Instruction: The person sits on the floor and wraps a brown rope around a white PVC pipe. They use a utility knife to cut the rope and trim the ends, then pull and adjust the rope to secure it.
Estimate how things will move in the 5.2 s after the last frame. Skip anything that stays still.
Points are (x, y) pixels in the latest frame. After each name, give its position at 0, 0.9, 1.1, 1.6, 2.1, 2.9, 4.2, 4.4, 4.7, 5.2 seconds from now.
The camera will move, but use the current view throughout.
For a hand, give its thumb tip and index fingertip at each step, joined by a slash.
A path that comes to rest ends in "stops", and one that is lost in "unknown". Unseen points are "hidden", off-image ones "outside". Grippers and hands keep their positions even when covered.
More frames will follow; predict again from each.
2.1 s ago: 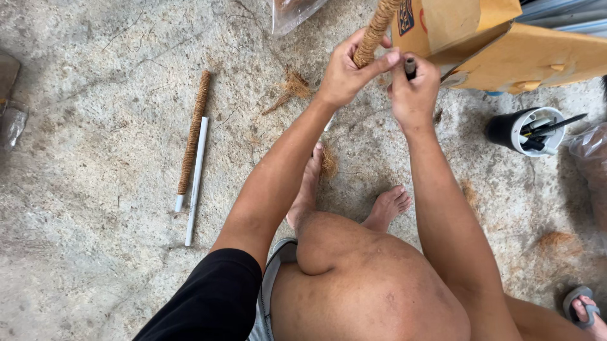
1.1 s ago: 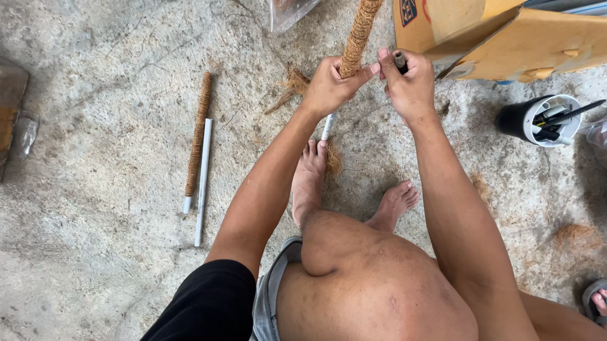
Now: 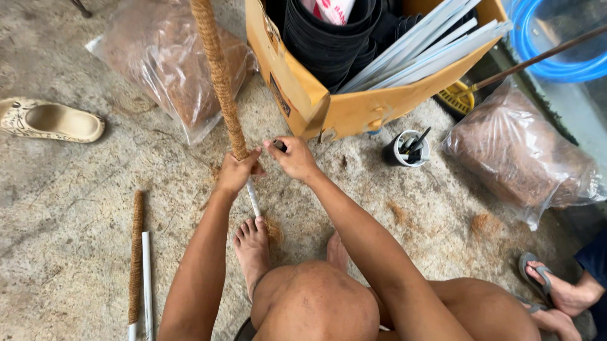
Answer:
long coir-wrapped white PVC pipe: (226, 99) (229, 132) (228, 129) (279, 119) (329, 174) (333, 228) (273, 96) (261, 103) (260, 106) (280, 106)
black thread spool on cardboard tube: (280, 146) (273, 138) (282, 139) (262, 190) (280, 153) (301, 163) (294, 145) (288, 153) (281, 158) (289, 161)
left hand: (259, 150)/(258, 160) (245, 144)/(246, 161) (242, 139)/(242, 157) (255, 142)/(249, 146) (271, 172)/(265, 181) (272, 186)/(269, 187) (274, 133)/(273, 137) (270, 142)/(269, 146) (268, 151)/(272, 155) (280, 170)/(260, 145)
right hand: (264, 144)/(277, 156) (262, 131)/(268, 148) (266, 135)/(278, 154) (260, 194)/(262, 184) (278, 161)/(280, 153) (279, 172)/(303, 180) (274, 146)/(275, 132) (263, 158)/(273, 143) (260, 157)/(273, 156) (270, 156)/(273, 158)

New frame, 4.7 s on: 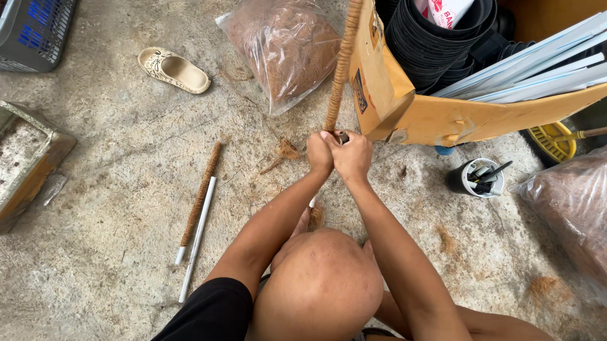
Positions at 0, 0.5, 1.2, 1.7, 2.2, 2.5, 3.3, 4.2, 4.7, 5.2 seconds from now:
long coir-wrapped white PVC pipe: (338, 90) (356, 94) (340, 101) (331, 121) (317, 127) (316, 134) (307, 139) (299, 138) (298, 135) (306, 127)
black thread spool on cardboard tube: (342, 138) (349, 145) (347, 153) (340, 157) (347, 149) (344, 150) (340, 152) (332, 156) (332, 157) (339, 148)
left hand: (333, 135)/(335, 140) (338, 153)/(327, 126) (342, 84)/(343, 69) (319, 140)/(331, 137) (312, 141)/(328, 143) (323, 148)/(329, 154) (316, 156)/(319, 162) (308, 153)/(309, 158) (307, 150)/(307, 157) (314, 142)/(312, 153)
right hand: (324, 132)/(336, 135) (333, 135)/(335, 138) (331, 139)/(337, 139) (323, 146)/(327, 144) (332, 141)/(327, 151) (329, 142)/(325, 153) (323, 145)/(322, 154) (314, 150)/(316, 159) (315, 150)/(315, 158) (323, 141)/(321, 150)

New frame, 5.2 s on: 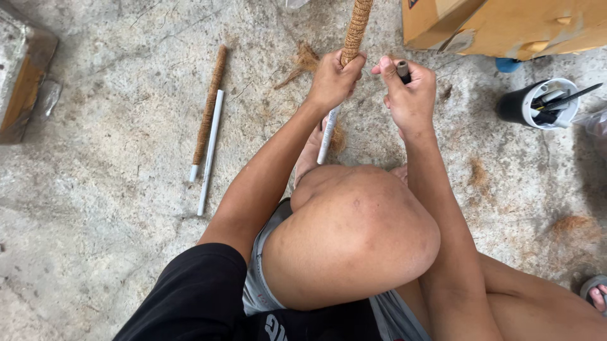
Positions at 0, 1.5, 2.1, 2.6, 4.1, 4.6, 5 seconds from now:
long coir-wrapped white PVC pipe: (356, 30) (364, 171) outside (410, 23) (396, 22) (387, 18) (383, 20)
black thread spool on cardboard tube: (403, 72) (370, 76) (426, 69) (402, 69) (382, 49) (373, 49) (357, 44)
left hand: (363, 57)/(358, 73) (343, 85)/(317, 93) (368, 41)/(370, 70) (376, 43)/(385, 38) (386, 61)/(380, 34) (379, 58)/(372, 40) (363, 50)/(355, 40)
right hand: (382, 60)/(375, 73) (355, 74)/(352, 84) (416, 57)/(414, 72) (390, 62)/(390, 76) (396, 44)/(402, 40) (378, 30)/(393, 32) (371, 17)/(379, 20)

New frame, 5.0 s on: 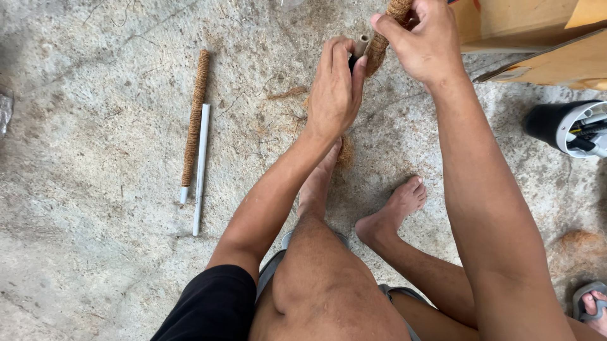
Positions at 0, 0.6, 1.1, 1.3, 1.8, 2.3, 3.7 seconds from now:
long coir-wrapped white PVC pipe: (391, 21) (388, 22) (386, 19) (379, 28) (382, 32) (406, 40) (359, 94)
black thread spool on cardboard tube: (358, 53) (332, 83) (280, 99) (276, 98) (283, 100) (315, 120) (308, 87)
left hand: (365, 60)/(355, 46) (351, 72)/(342, 95) (306, 85)/(287, 129) (302, 85)/(282, 131) (308, 92)/(287, 138) (351, 144)/(320, 168) (363, 121)/(356, 117)
right hand: (376, 18)/(386, 20) (371, 20)/(391, 37) (365, 25)/(384, 34) (365, 24)/(380, 34) (378, 28)/(387, 35) (391, 76)/(407, 77) (362, 129)/(364, 129)

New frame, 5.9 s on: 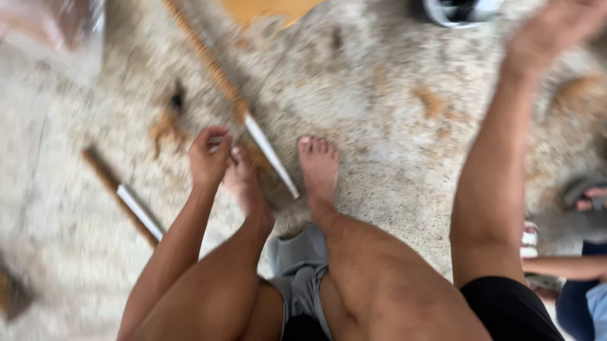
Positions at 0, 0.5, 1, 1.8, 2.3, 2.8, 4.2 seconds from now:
black and yellow utility knife: hidden (246, 109) (236, 98) (248, 105) (254, 113) (265, 111) (367, 121)
left hand: (229, 135)/(225, 130) (208, 128)/(208, 124) (208, 123)/(212, 123) (213, 129)/(215, 129) (217, 133)/(219, 134) (219, 137)/(220, 136) (185, 91)/(186, 71)

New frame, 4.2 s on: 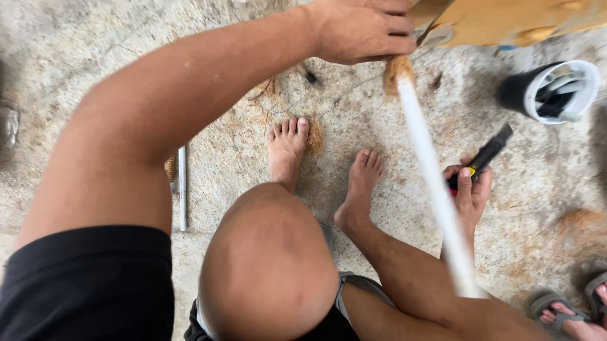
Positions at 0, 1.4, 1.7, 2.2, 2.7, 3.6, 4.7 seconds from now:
long coir-wrapped white PVC pipe: (398, 62) (346, 84) (343, 90) (348, 86) (349, 84) (349, 78) (348, 84)
black and yellow utility knife: (482, 159) outside (402, 6) (408, 5) (411, 6) (410, 7) outside
left hand: (388, 59)/(405, 47) (383, 1)/(375, 7) (382, 5)/(370, 20) (387, 5)/(379, 25) (388, 8)/(385, 19) (387, 10)/(384, 22) (383, 4)/(382, 15)
right hand: (464, 169)/(467, 164) (410, 12)/outside (403, 19)/outside (410, 16)/outside (411, 12)/outside (414, 19)/outside outside/(405, 16)

